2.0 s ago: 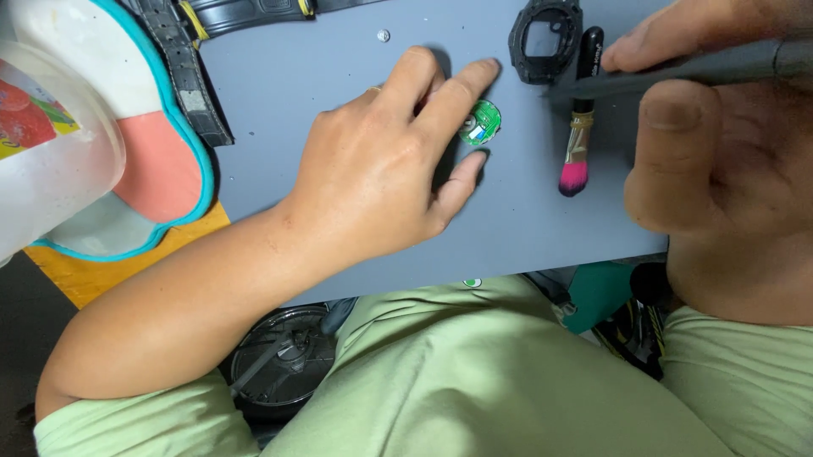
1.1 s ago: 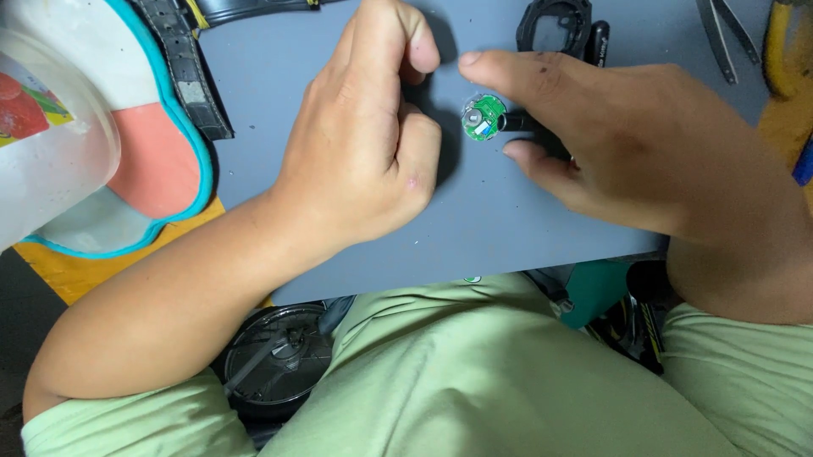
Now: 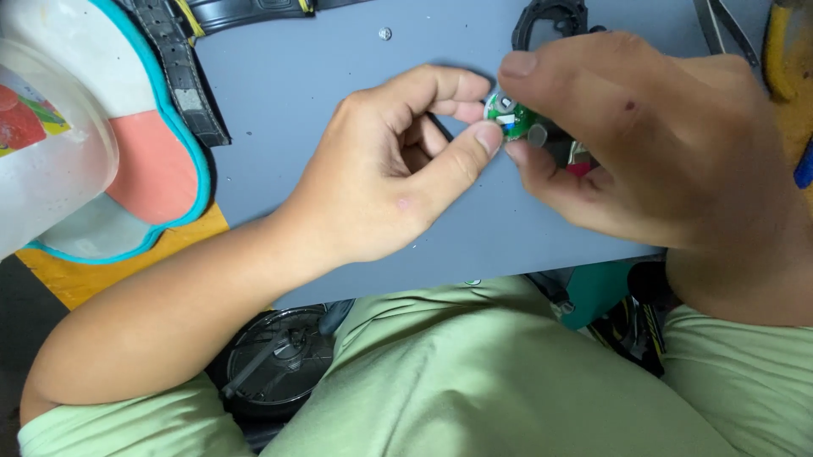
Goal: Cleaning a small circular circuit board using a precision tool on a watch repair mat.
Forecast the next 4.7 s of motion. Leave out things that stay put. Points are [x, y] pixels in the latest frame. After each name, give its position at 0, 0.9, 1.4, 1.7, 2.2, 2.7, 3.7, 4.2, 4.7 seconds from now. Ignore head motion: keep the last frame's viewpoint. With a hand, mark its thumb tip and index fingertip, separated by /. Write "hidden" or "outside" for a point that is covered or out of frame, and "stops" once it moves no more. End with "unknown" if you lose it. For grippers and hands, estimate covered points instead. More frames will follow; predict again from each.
round green circuit board: [508, 116] [507, 125] [502, 127] [494, 120] [484, 113] [484, 123] [482, 121] [475, 115] [487, 115]
dark gray precision screwdriver: [546, 135] [617, 93] [592, 110] [569, 126] [542, 143] [562, 134] hidden hidden hidden
left hand: [489, 131]/[498, 99] [495, 131]/[495, 148] [498, 139]/[517, 137] [495, 135]/[509, 133] [489, 131]/[505, 130] [487, 132]/[496, 143] [481, 131]/[466, 146] [476, 132]/[470, 98] [465, 88]/[467, 27]
right hand: [514, 130]/[512, 74] [543, 111]/[560, 32] [518, 111]/[523, 107] [506, 109]/[519, 114] [548, 96]/[509, 107] [503, 112]/[499, 126] unknown

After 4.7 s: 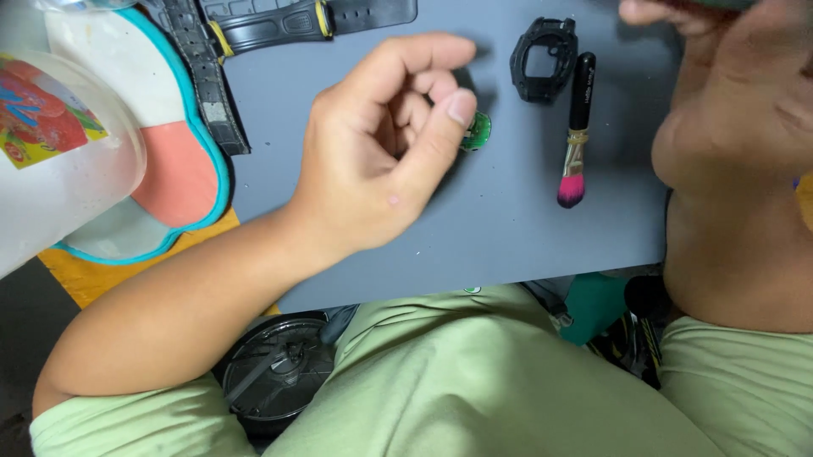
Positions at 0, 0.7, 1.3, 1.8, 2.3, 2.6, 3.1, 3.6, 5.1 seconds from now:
round green circuit board: [476, 131] [476, 131] [476, 131] [476, 131] [476, 131] [476, 131] [476, 131] [476, 131] [501, 150]
dark gray precision screwdriver: hidden [684, 59] [672, 106] [667, 116] [658, 131] [652, 136] [668, 108] [687, 94] [731, 101]
left hand: [462, 105]/[464, 54] [452, 73]/[473, 73] [430, 60]/[442, 94] [438, 68]/[484, 64] [443, 67]/[485, 63] [439, 65]/[486, 55] [502, 195]/[474, 218] [492, 169]/[466, 93] [493, 158]/[506, 124]
right hand: [760, 34]/outside outside/[741, 52] outside/[764, 77] [805, 185]/[726, 106] [732, 214]/[698, 127] [665, 202]/[682, 133] [721, 131]/[712, 106] [773, 113]/[716, 85] [802, 131]/[729, 72]

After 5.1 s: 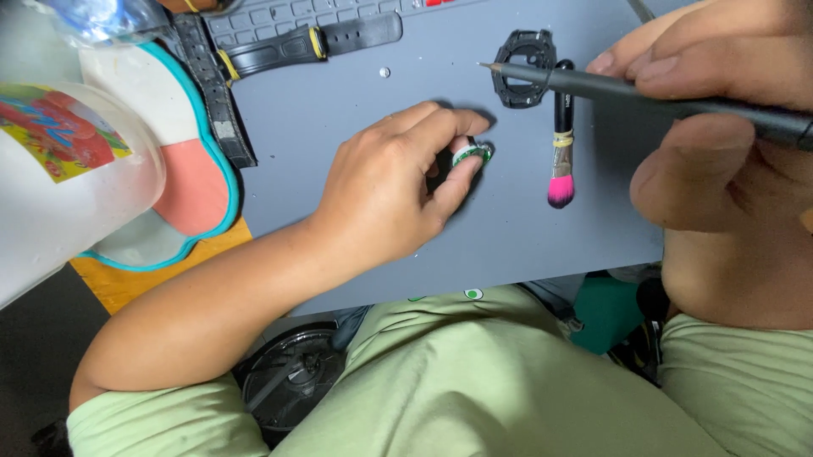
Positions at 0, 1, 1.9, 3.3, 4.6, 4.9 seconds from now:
round green circuit board: [471, 152] [454, 110] [445, 101] [464, 101] stops
dark gray precision screwdriver: [661, 99] [684, 61] [608, 170] [595, 197] [610, 181] [610, 181]
left hand: [471, 161]/[482, 130] [449, 127]/[461, 84] [455, 135]/[451, 103] [464, 134]/[457, 129] [455, 122]/[461, 127] [454, 125]/[460, 134]
right hand: [715, 122]/[662, 73] [780, 68]/[730, 47] [642, 190]/[674, 185] [664, 304]/[662, 234] [674, 253]/[674, 198] [673, 245]/[673, 191]

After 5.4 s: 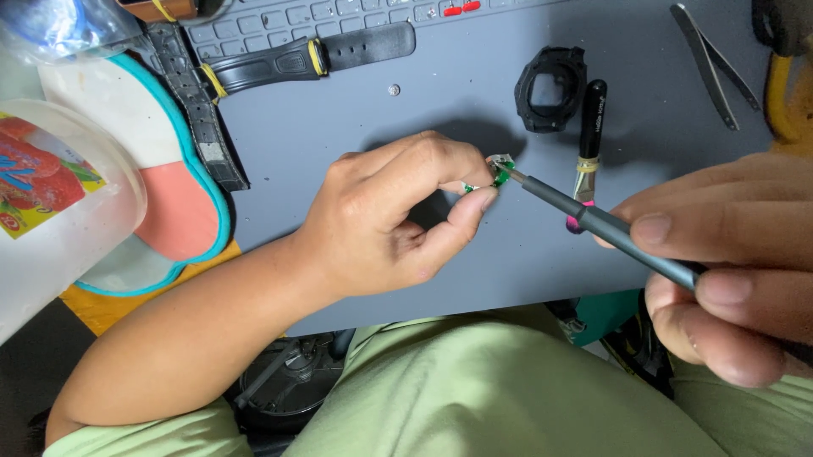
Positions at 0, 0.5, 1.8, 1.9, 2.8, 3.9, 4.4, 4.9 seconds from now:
round green circuit board: [495, 171] [495, 168] [473, 170] [468, 167] [441, 159] [437, 159] [435, 156] [432, 154]
dark gray precision screwdriver: [648, 251] [646, 251] [627, 267] [624, 268] [628, 177] [625, 162] [622, 161] [623, 153]
left hand: [481, 185]/[477, 183] [477, 179]/[483, 184] [464, 188]/[444, 167] [462, 189]/[441, 165] [442, 181]/[424, 144] [438, 179]/[423, 139] [438, 179]/[422, 134] [435, 176]/[419, 130]
right hand: [693, 305]/[744, 339] [713, 340]/[718, 288] [625, 312]/[663, 301] [617, 337]/[644, 289] [636, 206]/[681, 161] [615, 209]/[671, 145] [629, 188]/[675, 135] [627, 186]/[655, 150]

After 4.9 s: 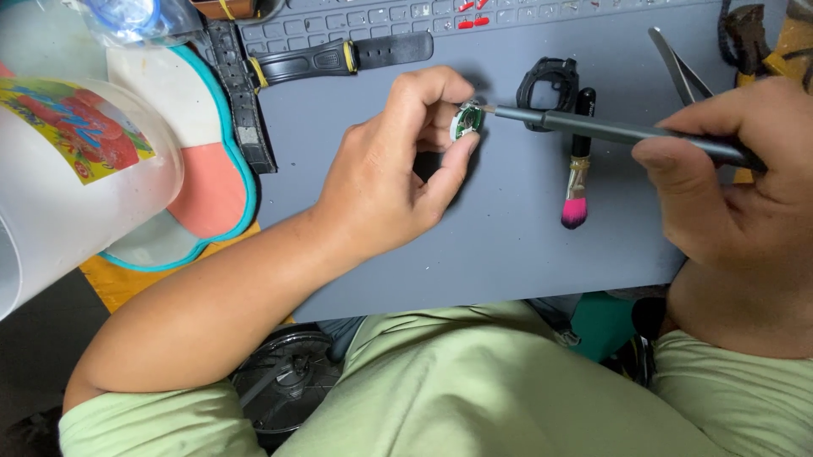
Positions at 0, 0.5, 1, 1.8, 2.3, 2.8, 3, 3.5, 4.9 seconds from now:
round green circuit board: [467, 119] [468, 121] [468, 119] [466, 119] [462, 116] [462, 112] stops
dark gray precision screwdriver: [629, 132] [639, 120] [635, 122] [637, 126] [639, 123] [635, 130] [633, 137] [602, 150] [573, 178]
left hand: [469, 141]/[459, 96] [468, 141]/[463, 88] [467, 139]/[463, 86] [465, 137]/[461, 84] [464, 138]/[454, 81] [465, 132]/[445, 72] [460, 124]/[435, 59] [459, 129]/[439, 60] [450, 137]/[452, 76]
right hand: [634, 158]/[656, 132] [621, 157]/[678, 77] [641, 134]/[676, 91] [641, 135]/[680, 104] [623, 155]/[688, 86] [656, 137]/[681, 130] [651, 153]/[690, 122] [606, 180]/[655, 134] [578, 229]/[610, 181]

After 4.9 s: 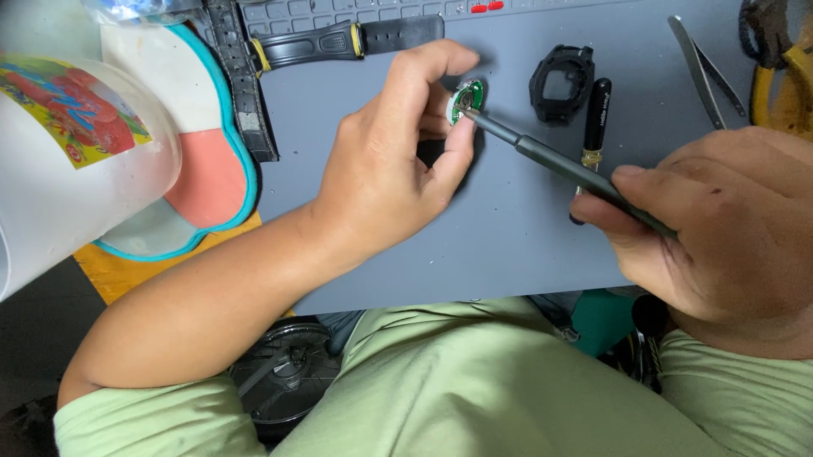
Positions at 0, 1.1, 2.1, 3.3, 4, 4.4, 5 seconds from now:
round green circuit board: [467, 100] [465, 97] [466, 97] [490, 120] [471, 127] [486, 131] [490, 127]
dark gray precision screwdriver: [582, 175] [610, 149] [616, 147] [717, 61] [727, 46] [787, 41] [745, 28]
left hand: [459, 130]/[463, 65] [469, 115]/[455, 56] [466, 119]/[458, 56] [485, 118]/[479, 95] [476, 141]/[473, 104] [467, 154]/[485, 99] [463, 143]/[490, 83]
right hand: [586, 227]/[621, 178] [607, 197]/[652, 148] [610, 180]/[656, 136] [778, 91]/[779, 45] [755, 51]/[736, 55] [728, 47]/[771, 20] [702, 23]/[761, 3]

